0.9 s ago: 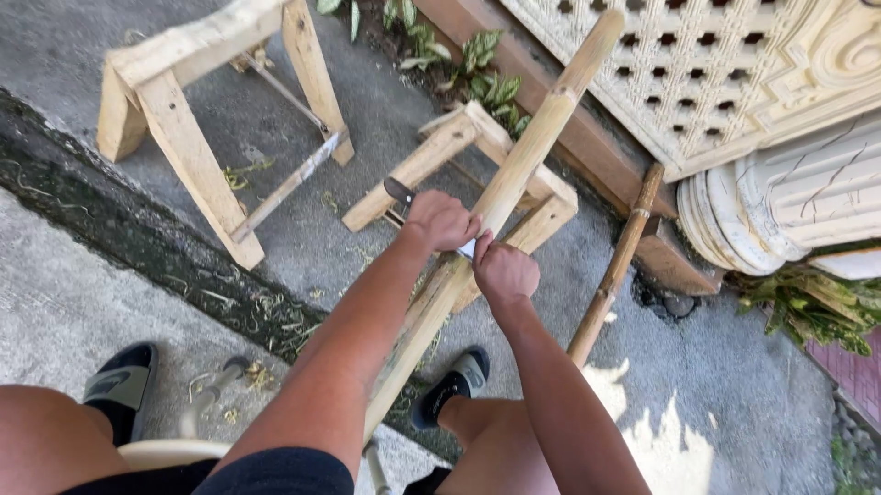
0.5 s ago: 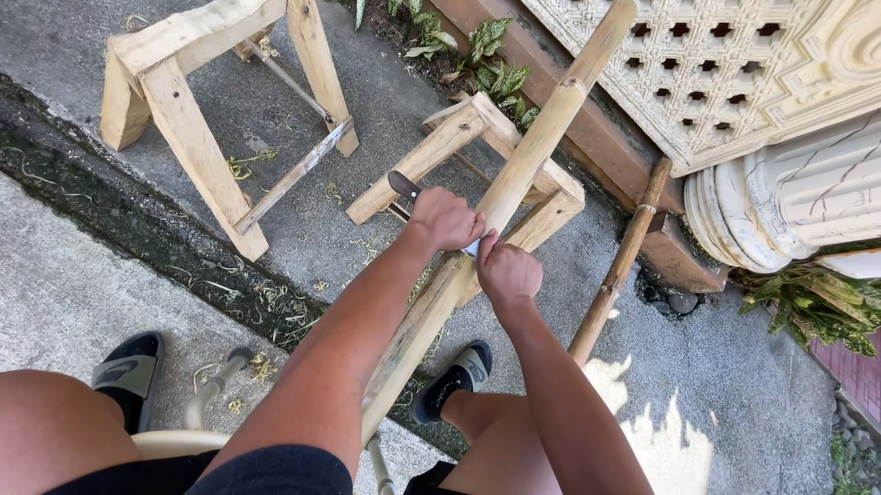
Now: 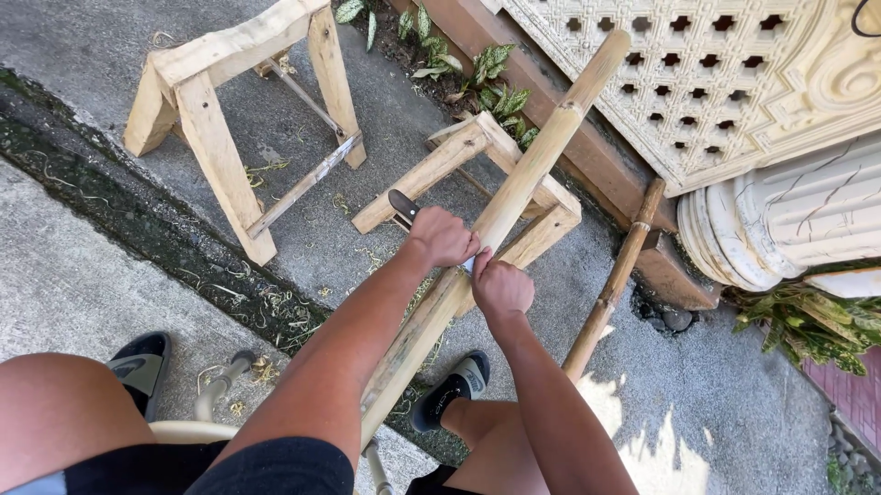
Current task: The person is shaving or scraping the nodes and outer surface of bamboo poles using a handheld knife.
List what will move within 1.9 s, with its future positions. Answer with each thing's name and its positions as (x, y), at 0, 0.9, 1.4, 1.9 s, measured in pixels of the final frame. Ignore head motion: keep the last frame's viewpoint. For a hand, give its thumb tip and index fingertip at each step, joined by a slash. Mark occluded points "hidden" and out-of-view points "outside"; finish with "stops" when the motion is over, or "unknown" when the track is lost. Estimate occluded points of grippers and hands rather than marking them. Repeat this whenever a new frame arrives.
knife with dark handle: (440, 239) (423, 260) (395, 300) (342, 384)
left hand: (476, 233)/(440, 254) (456, 252)/(426, 267) (431, 295)/(395, 316) (374, 370)/(334, 396)
right hand: (486, 248)/(486, 283) (468, 267)/(472, 306) (439, 311)/(443, 344) (380, 386)/(387, 417)

